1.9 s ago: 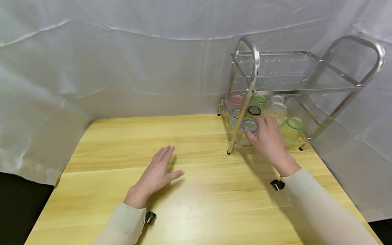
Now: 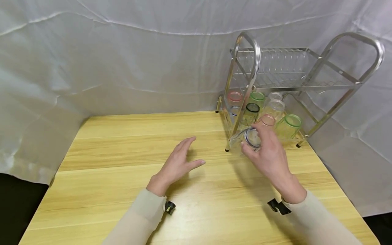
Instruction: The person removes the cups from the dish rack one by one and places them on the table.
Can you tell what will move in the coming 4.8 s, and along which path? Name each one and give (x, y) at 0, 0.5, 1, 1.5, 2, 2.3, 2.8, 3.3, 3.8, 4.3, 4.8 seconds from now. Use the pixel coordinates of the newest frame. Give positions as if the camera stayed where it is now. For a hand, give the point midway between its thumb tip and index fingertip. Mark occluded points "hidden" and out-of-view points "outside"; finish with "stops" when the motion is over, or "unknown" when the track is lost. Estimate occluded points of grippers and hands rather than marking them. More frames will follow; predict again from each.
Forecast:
wide blue-tinted clear glass: (246, 140) (225, 143) (201, 143) (185, 148) (186, 147) (185, 148) (172, 147) (149, 145) (111, 138) (108, 135) (108, 134)
left hand: (201, 148) (201, 146) (188, 143) (184, 145) (180, 146) (179, 147) (169, 146) (145, 141) (110, 129) stops
right hand: (248, 135) (230, 137) (206, 135) (195, 138) (194, 138) (197, 141) (226, 144) (238, 143) (238, 146) stops

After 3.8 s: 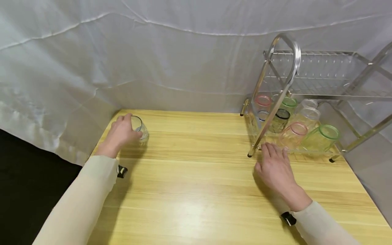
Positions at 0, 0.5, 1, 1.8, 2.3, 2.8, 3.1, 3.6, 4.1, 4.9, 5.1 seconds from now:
right hand: (262, 153) (262, 153) (262, 153) (261, 153) (264, 151) (272, 126) (269, 118) (262, 116) (261, 115) (266, 119) (267, 120)

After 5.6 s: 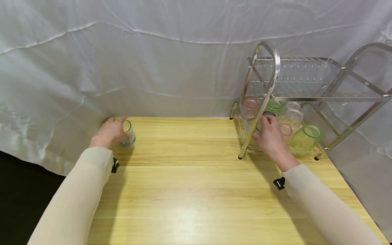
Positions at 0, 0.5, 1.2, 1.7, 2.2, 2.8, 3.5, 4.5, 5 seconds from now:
small gray-tinted clear glass: (259, 128) (265, 133) (265, 148) (248, 155) (224, 148) (209, 150) (202, 152) (199, 151) (186, 147)
left hand: (130, 126) (135, 123) (161, 132) (175, 139) (184, 143) (197, 148) (201, 151) (198, 150) (184, 145)
right hand: (257, 125) (263, 129) (265, 145) (246, 155) (224, 147) (211, 146) (206, 148) (211, 147) (234, 155)

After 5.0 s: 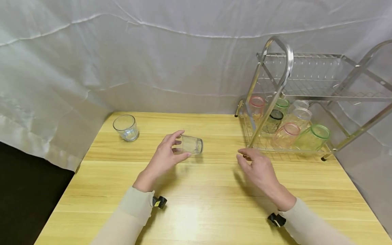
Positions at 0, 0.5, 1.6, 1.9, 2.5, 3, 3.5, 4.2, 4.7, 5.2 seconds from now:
small gray-tinted clear glass: (190, 145) (173, 139) (154, 130) stops
left hand: (189, 143) (172, 135) (156, 125) stops
right hand: (239, 154) (260, 148) (256, 153) (256, 153) (256, 153) (256, 153) (259, 149) (266, 118) (256, 104) (249, 106)

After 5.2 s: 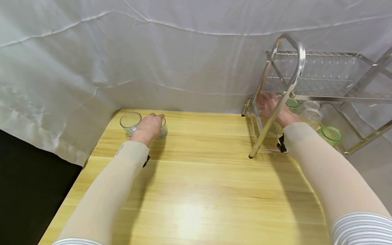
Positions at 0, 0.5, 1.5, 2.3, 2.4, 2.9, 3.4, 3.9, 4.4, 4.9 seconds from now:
pink translucent glass: (262, 105) (262, 105) (265, 113) (267, 122) (268, 123) (275, 129) (283, 137) (283, 149) (260, 159) (237, 153)
left hand: (163, 123) (163, 123) (162, 123) (163, 122) (163, 122) (165, 123) (172, 120) (186, 127) (196, 133) (202, 137)
right hand: (257, 106) (260, 105) (263, 114) (266, 121) (266, 122) (274, 129) (285, 133) (284, 149) (262, 155) (241, 149)

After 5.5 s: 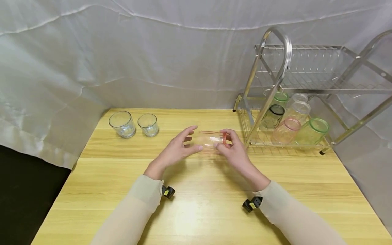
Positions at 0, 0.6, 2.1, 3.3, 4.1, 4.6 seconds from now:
pink translucent glass: (211, 142) (209, 141) (200, 138) (176, 124) (173, 122) (173, 122)
left hand: (202, 136) (204, 137) (197, 134) (182, 118) stops
right hand: (219, 138) (217, 137) (232, 146) (261, 147) stops

